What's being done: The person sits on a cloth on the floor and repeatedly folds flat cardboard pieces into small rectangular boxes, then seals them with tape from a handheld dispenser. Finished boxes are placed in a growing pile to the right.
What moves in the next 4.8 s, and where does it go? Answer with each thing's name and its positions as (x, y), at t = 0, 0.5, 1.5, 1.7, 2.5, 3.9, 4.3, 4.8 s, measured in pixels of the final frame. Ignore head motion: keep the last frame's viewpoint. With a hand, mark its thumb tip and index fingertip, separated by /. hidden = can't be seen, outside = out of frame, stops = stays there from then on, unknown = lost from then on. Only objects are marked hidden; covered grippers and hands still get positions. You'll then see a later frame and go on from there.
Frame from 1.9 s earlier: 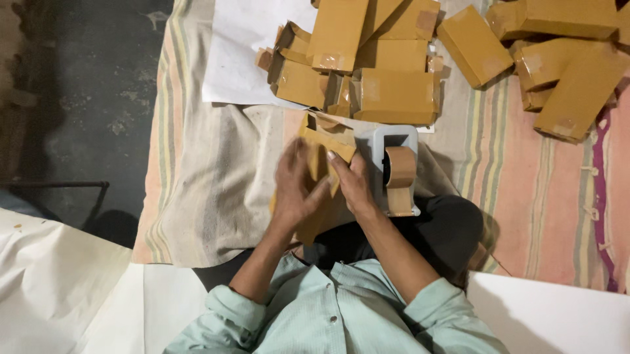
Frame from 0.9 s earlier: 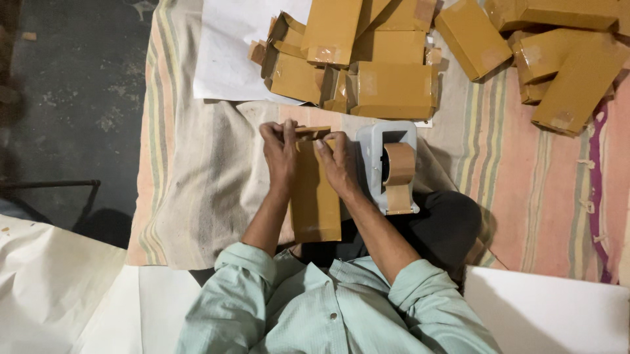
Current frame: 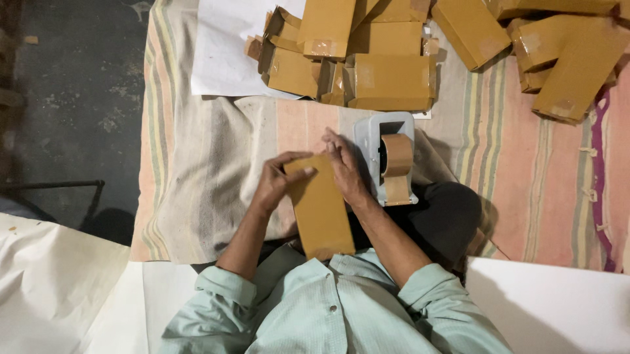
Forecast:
small brown cardboard box: (320, 206) (292, 144) (307, 161) (317, 195) (320, 224) (315, 222) (320, 222) (321, 227)
strip of brown tape: hidden hidden hidden hidden hidden (392, 191) (391, 193) (399, 208)
left hand: (311, 172)/(310, 158) (253, 143)/(238, 142) (304, 170)/(290, 133) (306, 172)/(284, 145) (306, 164)/(311, 166) (345, 201)/(353, 188) (349, 199)/(368, 188) (352, 202)/(372, 185)
right hand: (328, 145)/(325, 130) (323, 161)/(351, 136) (320, 146)/(334, 115) (329, 164)/(341, 141) (327, 184)/(337, 165) (404, 191)/(410, 187) (389, 182)/(388, 190) (402, 214)/(394, 224)

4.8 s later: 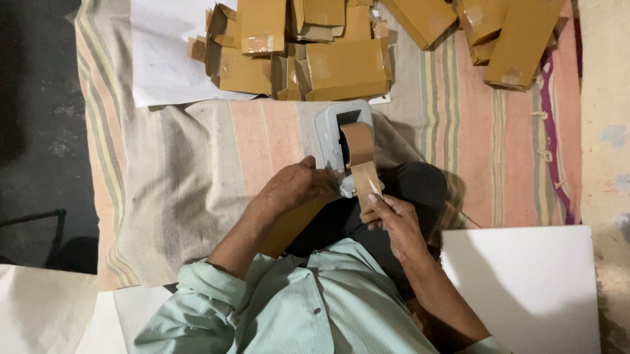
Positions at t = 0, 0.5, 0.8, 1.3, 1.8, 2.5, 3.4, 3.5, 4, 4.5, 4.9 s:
small brown cardboard box: (293, 222) (290, 223) (292, 224) (292, 222) (291, 205) (281, 210) (291, 207) (293, 206) (286, 211) (267, 228) (265, 229)
strip of brown tape: (368, 192) (368, 202) (368, 206) (361, 217) (321, 217) (301, 219) (303, 225) (306, 225) (289, 215) (269, 200) hidden
left hand: (321, 192)/(338, 173) (320, 194)/(337, 179) (321, 195)/(337, 174) (323, 193)/(339, 174) (301, 212)/(275, 170) (288, 219)/(256, 200) (292, 226)/(285, 203) (290, 231)/(290, 202) (281, 235)/(284, 201) (257, 236)/(267, 190) (271, 209)/(258, 188)
right hand: (372, 197)/(366, 208) (369, 210)/(367, 221) (374, 207)/(369, 227) (358, 218)/(357, 220) (326, 209)/(327, 225) (305, 210)/(306, 223) (296, 210)/(309, 227) (301, 209)/(299, 226) (289, 222)/(292, 227) (274, 204)/(278, 187) (267, 231)/(273, 202)

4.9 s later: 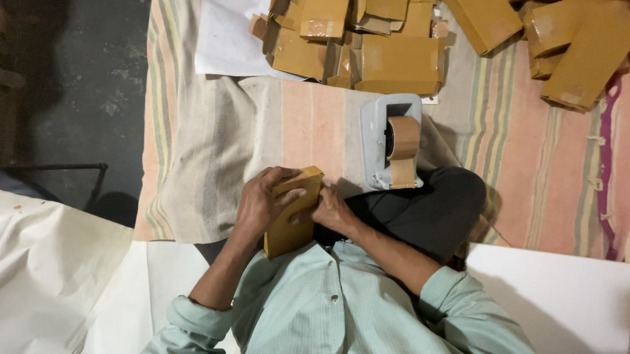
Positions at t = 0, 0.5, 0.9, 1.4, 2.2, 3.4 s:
small brown cardboard box: (293, 213) (297, 153) (291, 148) (298, 153) (307, 134) (302, 141)
left hand: (305, 194)/(296, 172) (260, 136)/(245, 142) (251, 131)/(245, 133) (259, 139)/(249, 140) (307, 143)/(271, 102) (291, 134)/(270, 121)
right hand: (293, 217)/(301, 190) (327, 145)/(330, 134) (344, 119)/(318, 114) (323, 135)/(329, 117) (300, 159)/(337, 108) (317, 124)/(332, 106)

